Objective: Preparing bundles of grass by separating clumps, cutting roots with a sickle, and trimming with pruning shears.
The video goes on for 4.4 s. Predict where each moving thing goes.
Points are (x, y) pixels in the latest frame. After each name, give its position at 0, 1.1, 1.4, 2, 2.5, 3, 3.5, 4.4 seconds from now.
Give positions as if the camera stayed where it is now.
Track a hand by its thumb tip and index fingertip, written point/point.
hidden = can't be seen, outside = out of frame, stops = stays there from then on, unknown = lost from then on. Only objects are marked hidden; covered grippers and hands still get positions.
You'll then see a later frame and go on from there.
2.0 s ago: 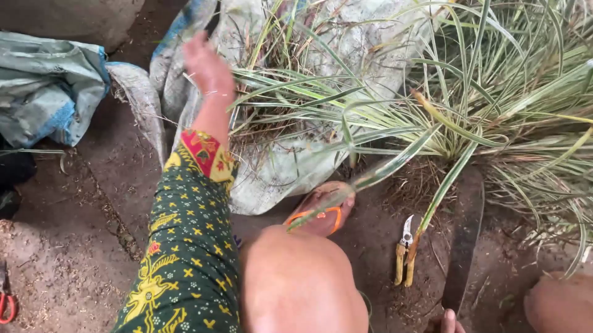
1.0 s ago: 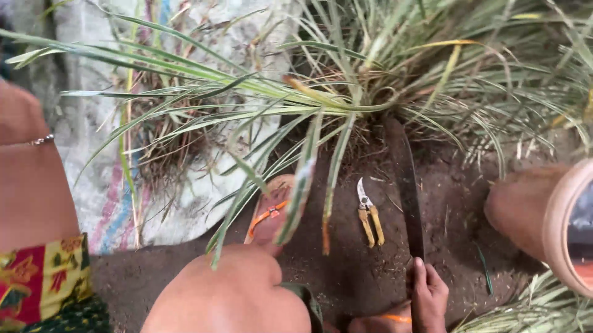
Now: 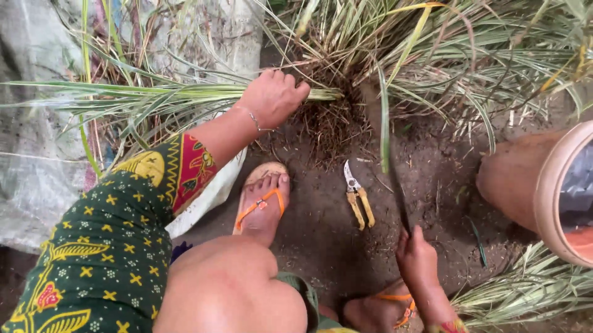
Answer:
long dark machete: (393, 171) (406, 169) (385, 160) (380, 169) (401, 166) (385, 161) (396, 152) (393, 163)
clump of striped grass with roots: (315, 93) (315, 92) (318, 87) (337, 86) (325, 94) (322, 91) (325, 91) (331, 89)
left hand: (292, 95)/(293, 94) (283, 96)/(292, 91) (284, 95)/(296, 85) (329, 95)/(337, 85) (306, 102)/(322, 88) (302, 100)/(311, 93) (308, 99)/(313, 94) (324, 96)/(336, 83)
right hand: (404, 232)/(411, 234) (413, 225)/(418, 229) (408, 219)/(410, 228) (401, 223)/(404, 229) (416, 233)/(417, 244) (406, 215)/(409, 224) (411, 219)/(419, 229) (417, 208)/(427, 212)

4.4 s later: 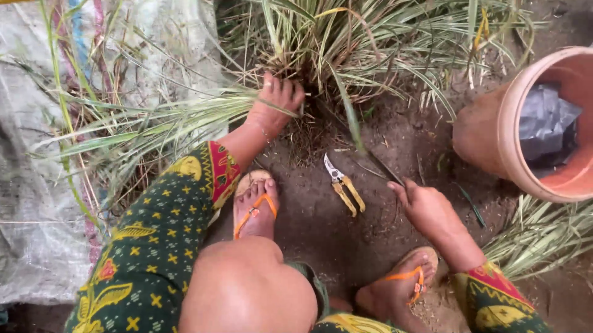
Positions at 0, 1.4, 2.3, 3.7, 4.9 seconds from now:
long dark machete: (363, 151) (405, 180) (340, 140) (341, 135) (342, 125)
clump of striped grass with roots: (292, 95) (331, 76) (293, 72) hidden (298, 72)
left hand: (286, 103)/(293, 89) (317, 65)/(302, 57) (285, 39)/(274, 40) unknown
right hand: (393, 187)/(406, 189) (465, 234)/(478, 243) (382, 178)/(388, 171) (384, 174)/(396, 173) (385, 161)/(395, 158)

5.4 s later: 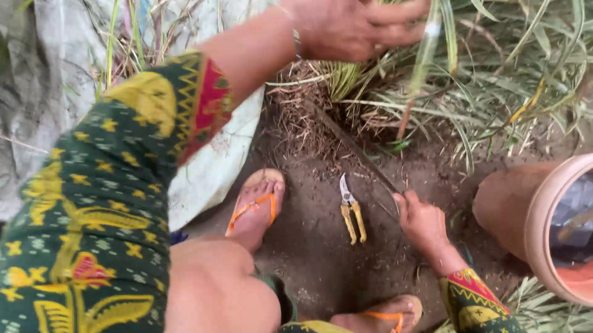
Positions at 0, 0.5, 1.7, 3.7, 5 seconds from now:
long dark machete: (357, 153) (381, 192) (385, 180) (362, 161) (361, 165)
clump of striped grass with roots: (343, 81) (336, 90) (317, 91) (323, 86) (323, 86)
left hand: (363, 40)/(374, 41) (312, 128)/(298, 103) (319, 95)/(269, 112) unknown
right hand: (396, 202)/(407, 207) (419, 249)/(429, 262) (406, 248)/(411, 263) (376, 225)/(377, 240) (373, 223)/(371, 239)

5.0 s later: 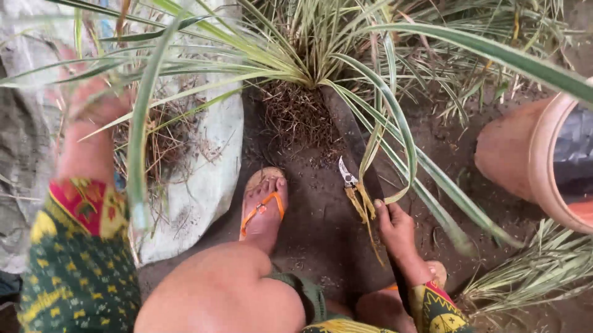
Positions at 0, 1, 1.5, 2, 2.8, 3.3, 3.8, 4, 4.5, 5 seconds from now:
long dark machete: (357, 148) (364, 151) (370, 144) (372, 131) (367, 135) (387, 143) (375, 123) (384, 111) (382, 119) (378, 120)
clump of striped grass with roots: (301, 80) (297, 85) (297, 92) (295, 93) (291, 92) (289, 95) stops
left hand: (272, 139)/(275, 136) (254, 86)/(285, 77) (285, 102)/(282, 93) (280, 100)/(278, 95) (272, 107)/(275, 100) (267, 106)/(275, 102) (265, 106)/(274, 103) stops
right hand: (381, 203)/(382, 219) (393, 208)/(402, 213) (400, 206)/(407, 217) (400, 198)/(410, 208) (400, 185)/(415, 195) (428, 188)/(449, 194) (422, 160)/(446, 163) (434, 134)/(457, 148) (436, 166)/(454, 170) (433, 160)/(450, 160)

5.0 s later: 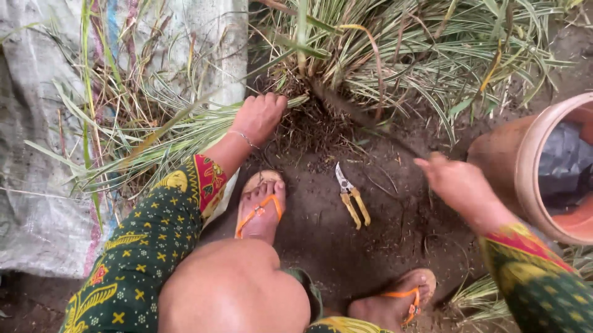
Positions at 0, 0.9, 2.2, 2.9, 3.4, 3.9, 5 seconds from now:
long dark machete: (375, 128) (374, 127) (374, 134) (461, 193) (413, 165) (366, 161) (366, 161)
left hand: (269, 113)/(276, 111) (264, 118)/(277, 111) (296, 99)/(285, 107) (282, 106)/(289, 101) (280, 104)/(286, 102) (288, 103)/(288, 101) (286, 106)/(285, 106)
right hand: (428, 167)/(444, 167) (417, 164)/(434, 170) (407, 150)/(424, 172) (471, 227)/(493, 241) (408, 213)/(427, 212) (348, 209)/(357, 193) (321, 105)/(333, 104)

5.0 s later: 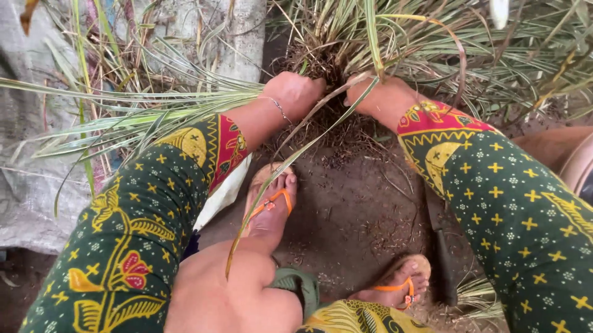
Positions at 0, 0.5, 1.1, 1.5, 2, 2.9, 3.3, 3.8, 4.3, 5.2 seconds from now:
long dark machete: (435, 217) (435, 217) (435, 217) (435, 217) (435, 217) (435, 217) (435, 217) (435, 217) (431, 175) (446, 215)
yellow-handled pruning shears: hidden hidden (356, 105) (355, 106) (354, 106) (339, 80) (344, 69) (369, 143) (357, 184) (357, 184)
clump of striped grass with roots: (317, 85) (318, 83) (322, 87) (321, 87) (319, 84) (305, 76) (304, 78) (311, 71) (309, 77) (302, 79)
left hand: (311, 95)/(308, 94) (314, 93)/(307, 98) (308, 98)/(310, 96) (303, 98)/(308, 94) (304, 95)/(309, 90) (306, 87)/(299, 88) (299, 89)/(298, 90) (286, 79)/(292, 75) (288, 78)/(288, 80) (287, 82)/(288, 82)
right hand: (350, 96)/(361, 95) (347, 95)/(347, 101) (349, 117)/(361, 121) (339, 120)/(352, 120) (351, 117)/(362, 116) (353, 96)/(366, 89) (357, 79)/(372, 77) (364, 153)/(379, 155) (416, 205)/(438, 197) (487, 268)/(493, 283)

